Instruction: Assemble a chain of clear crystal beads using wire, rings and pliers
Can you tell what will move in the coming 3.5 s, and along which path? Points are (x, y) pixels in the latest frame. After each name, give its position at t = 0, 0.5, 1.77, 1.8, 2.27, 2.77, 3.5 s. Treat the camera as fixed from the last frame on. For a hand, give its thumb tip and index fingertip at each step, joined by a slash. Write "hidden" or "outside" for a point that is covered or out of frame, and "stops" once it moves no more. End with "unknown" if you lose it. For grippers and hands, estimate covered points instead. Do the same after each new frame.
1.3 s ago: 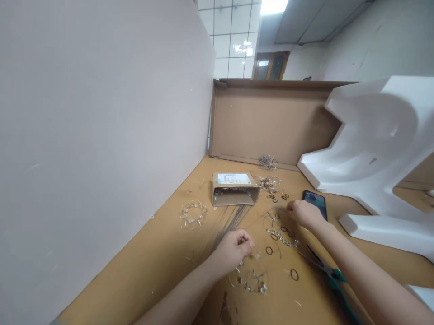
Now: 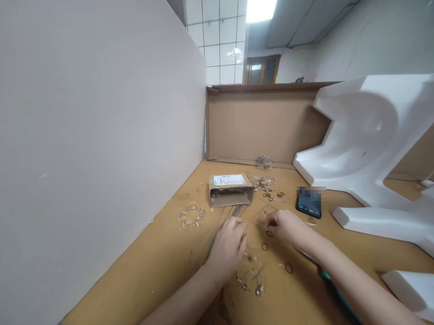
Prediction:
left hand: (245, 236)/(250, 230) (249, 239)/(249, 246) (260, 240)/(255, 244) (261, 241)/(255, 244) (262, 247)/(257, 251) (260, 244)/(256, 246) (257, 240)/(257, 249)
right hand: (266, 227)/(267, 228) (265, 237)/(261, 245) (261, 244)/(263, 250) (261, 245)/(264, 251) (257, 252)/(260, 240) (342, 290)/(339, 273) unknown

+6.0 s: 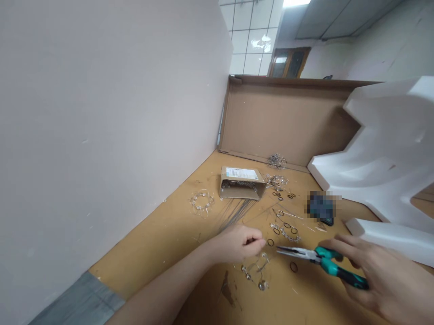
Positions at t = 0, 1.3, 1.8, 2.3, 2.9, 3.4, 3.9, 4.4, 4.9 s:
clear crystal bead chain on wire: (255, 272) (254, 273) (254, 271) (253, 270) (256, 272) (259, 272) (260, 275) (262, 276) (259, 275)
green-handled needle-nose pliers: (325, 260) hidden (322, 261) (328, 269) (331, 260) stops
left hand: (264, 244)/(247, 248) (264, 241)/(250, 247) (264, 235)/(253, 247) (265, 234)/(258, 247) (269, 254)/(262, 260) (265, 260)/(267, 249) (258, 255)/(267, 253) (263, 258)/(273, 254) (276, 252)/(275, 248)

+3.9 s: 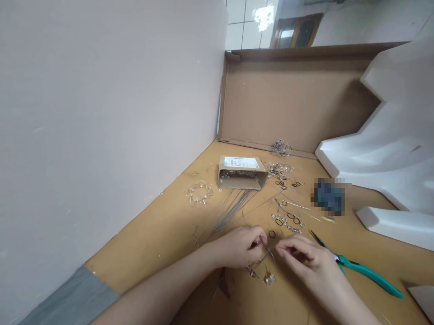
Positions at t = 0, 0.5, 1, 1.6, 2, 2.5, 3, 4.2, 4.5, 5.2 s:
clear crystal bead chain on wire: (260, 269) (262, 271) (257, 270) (256, 258) (252, 257) (259, 256) (260, 256) (256, 257) (255, 255) (255, 251)
left hand: (258, 249)/(267, 246) (263, 252)/(274, 248) (276, 247)/(276, 242) (262, 219)/(259, 225) (259, 215)/(256, 220) (265, 225)/(265, 230) (269, 231)/(269, 237) (265, 222)/(265, 232) (263, 219)/(262, 228) (261, 216)/(264, 224)
right hand: (279, 249)/(277, 254) (280, 243)/(279, 250) (276, 246)/(273, 248) (273, 243)/(265, 240) (271, 243)/(262, 242) (271, 241)/(266, 244) (274, 240)/(271, 240) (272, 245)/(267, 245) (272, 244)/(265, 244) (341, 285)/(336, 257)

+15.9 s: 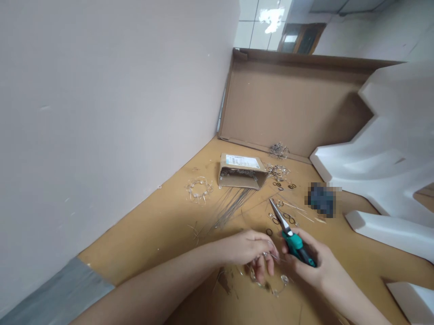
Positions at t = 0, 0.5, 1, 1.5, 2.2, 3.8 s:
clear crystal bead chain on wire: (269, 278) (263, 267) (261, 257) (265, 260) (264, 262) (257, 250)
green-handled needle-nose pliers: (293, 242) (279, 248) (276, 239) stops
left hand: (276, 248)/(279, 260) (275, 238)/(270, 241) (270, 225)/(266, 231) (269, 227)/(261, 231) (271, 237)/(266, 238) (261, 214)/(262, 216)
right hand: (285, 251)/(285, 244) (278, 251)/(276, 238) (278, 242)/(270, 248) (280, 242)/(275, 251) (278, 248)/(271, 253) (284, 247)/(275, 239)

